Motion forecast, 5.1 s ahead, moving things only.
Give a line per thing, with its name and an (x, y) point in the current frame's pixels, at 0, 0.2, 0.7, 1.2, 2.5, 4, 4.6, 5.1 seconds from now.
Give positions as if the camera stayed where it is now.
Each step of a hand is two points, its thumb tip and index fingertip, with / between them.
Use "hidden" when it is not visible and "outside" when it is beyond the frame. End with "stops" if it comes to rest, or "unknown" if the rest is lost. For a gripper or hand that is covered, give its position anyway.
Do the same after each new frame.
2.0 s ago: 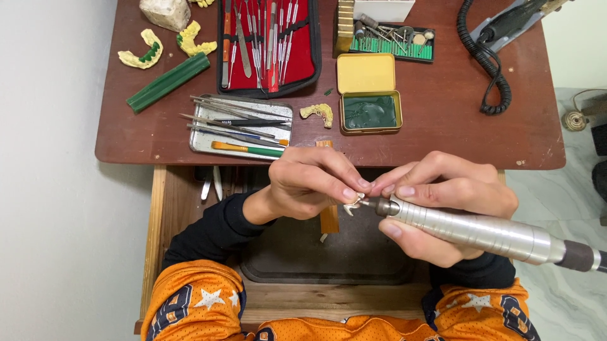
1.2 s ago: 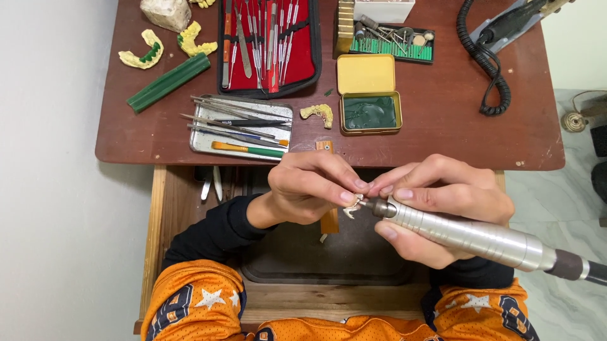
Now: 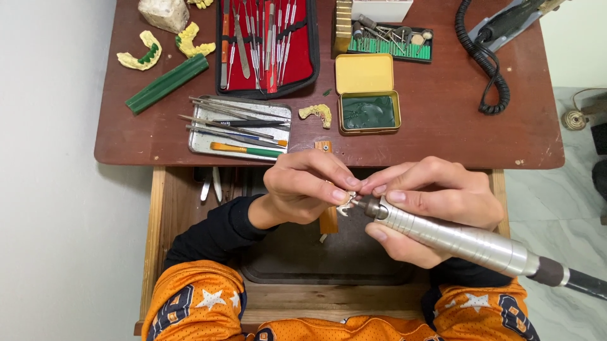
silver rotary tool handpiece: (461, 241) (462, 242) (463, 244) (463, 243) (462, 244) (459, 244) (469, 243) (481, 242)
small metal dental grill: (346, 203) (347, 204) (345, 206) (347, 206) (346, 205) (346, 204) (343, 202) (339, 181)
left hand: (346, 195)/(344, 199) (346, 196)/(344, 200) (348, 196)/(344, 201) (348, 196)/(344, 200) (346, 198)/(343, 200) (345, 200)/(345, 199) (345, 199)/(343, 197) (339, 188)/(328, 170)
right hand: (373, 227)/(394, 197) (375, 230)/(394, 200) (375, 232)/(395, 201) (372, 229)/(392, 200) (372, 230)/(391, 200) (370, 233)/(391, 204) (382, 233)/(404, 203) (399, 233)/(421, 206)

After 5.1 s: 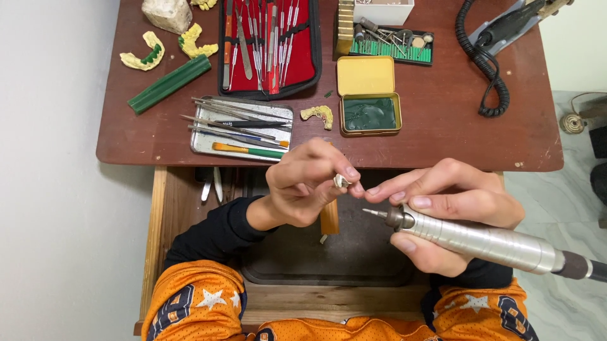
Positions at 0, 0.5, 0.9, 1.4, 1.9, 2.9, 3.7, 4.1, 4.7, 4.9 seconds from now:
silver rotary tool handpiece: (482, 242) (489, 244) (488, 240) (491, 245) (491, 249) (490, 239) (481, 236) (483, 231) (497, 222) (490, 222)
small metal dental grill: (341, 182) (342, 192) (345, 195) (357, 205) (355, 212) (360, 211) (361, 205) (362, 205) stops
left hand: (341, 189)/(331, 171) (344, 200)/(336, 198) (350, 202)/(335, 196) (358, 217)/(346, 213) (362, 223)/(341, 218) (362, 218)/(352, 215) (364, 214)/(354, 207) (366, 215)/(355, 208) (356, 204)/(348, 189) (360, 201)/(350, 196)
right hand: (401, 233)/(423, 207) (403, 234)/(428, 205) (397, 228)/(424, 201) (398, 232)/(424, 203) (401, 238)/(424, 209) (390, 228)/(412, 200) (383, 224)/(407, 203) (384, 223)/(408, 201) (406, 221)/(430, 195) (395, 217)/(422, 195)

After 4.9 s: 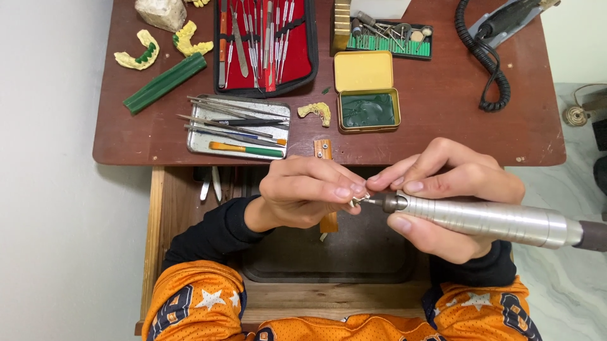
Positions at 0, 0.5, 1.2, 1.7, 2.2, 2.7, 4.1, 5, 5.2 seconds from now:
silver rotary tool handpiece: (489, 220) (482, 219) (483, 225) (483, 224) (483, 228) (481, 229) (478, 232) stops
right hand: (393, 216)/(420, 193) (385, 214)/(409, 193) (386, 216)/(406, 195) (385, 218)/(405, 196) (384, 221)/(407, 197) stops

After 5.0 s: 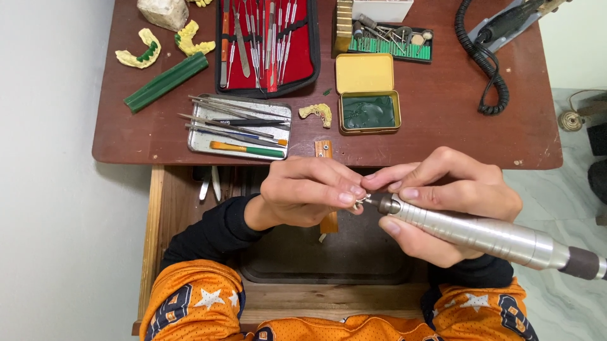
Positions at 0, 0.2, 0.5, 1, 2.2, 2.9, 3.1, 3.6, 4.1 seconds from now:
silver rotary tool handpiece: (479, 234) (479, 234) (477, 236) (480, 239) (498, 243) (494, 242) (485, 240) stops
small metal dental grill: (361, 201) (361, 202) (360, 201) (360, 203) (359, 215) (358, 213) (361, 212) (360, 204) (360, 202)
left hand: (357, 203)/(351, 199) (355, 203)/(351, 200) (354, 203)/(351, 200) (354, 204)/(351, 200) (362, 227)/(347, 220) (360, 226)/(347, 219) (360, 223)/(351, 218) (352, 211)/(352, 210) (352, 204)/(352, 205)
right hand: (385, 223)/(407, 200) (386, 223)/(407, 199) (385, 225)/(406, 202) (386, 226)/(408, 201) (408, 236)/(433, 212) (399, 232)/(425, 208) (391, 229)/(414, 204) (388, 225)/(414, 199) (387, 221)/(412, 198)

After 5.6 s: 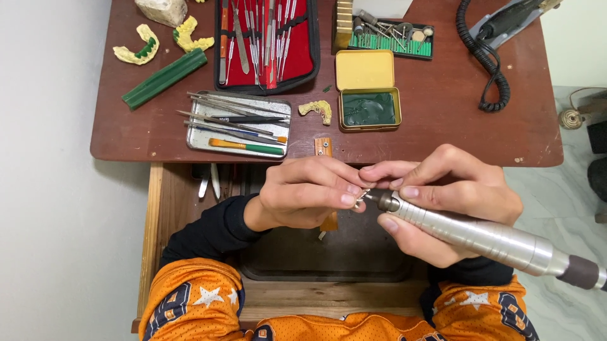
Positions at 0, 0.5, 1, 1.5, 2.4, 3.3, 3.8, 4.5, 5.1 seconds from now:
silver rotary tool handpiece: (479, 237) (471, 237) (476, 239) (474, 235) (479, 222) stops

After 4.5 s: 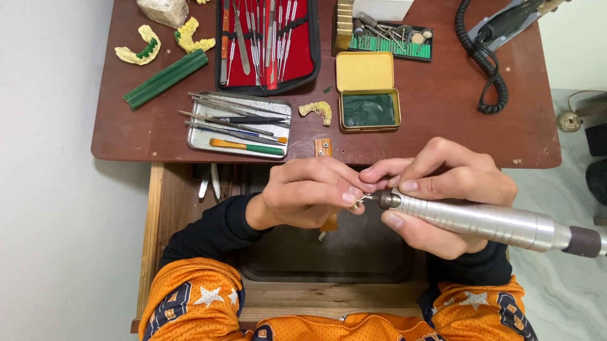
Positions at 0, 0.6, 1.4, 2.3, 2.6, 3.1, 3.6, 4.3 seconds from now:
silver rotary tool handpiece: (479, 221) (478, 225) (479, 231) (481, 232) (485, 234) (501, 245) (502, 247) (487, 254)
small metal dental grill: (362, 200) (362, 200) (360, 201) (360, 203) (359, 206) (357, 215) (356, 216) (362, 210)
left hand: (356, 199)/(352, 200) (357, 201)/(353, 199) (354, 200)/(352, 200) (356, 202)/(354, 203) (355, 206)/(352, 206) (359, 224)/(342, 218) (360, 226)/(340, 219) (358, 220)/(347, 212)
right hand: (390, 218)/(410, 196) (389, 220)/(409, 198) (387, 222)/(407, 198) (390, 225)/(411, 201) (396, 226)/(416, 204) (414, 241)/(434, 211) (418, 244)/(437, 214) (390, 244)/(420, 215)

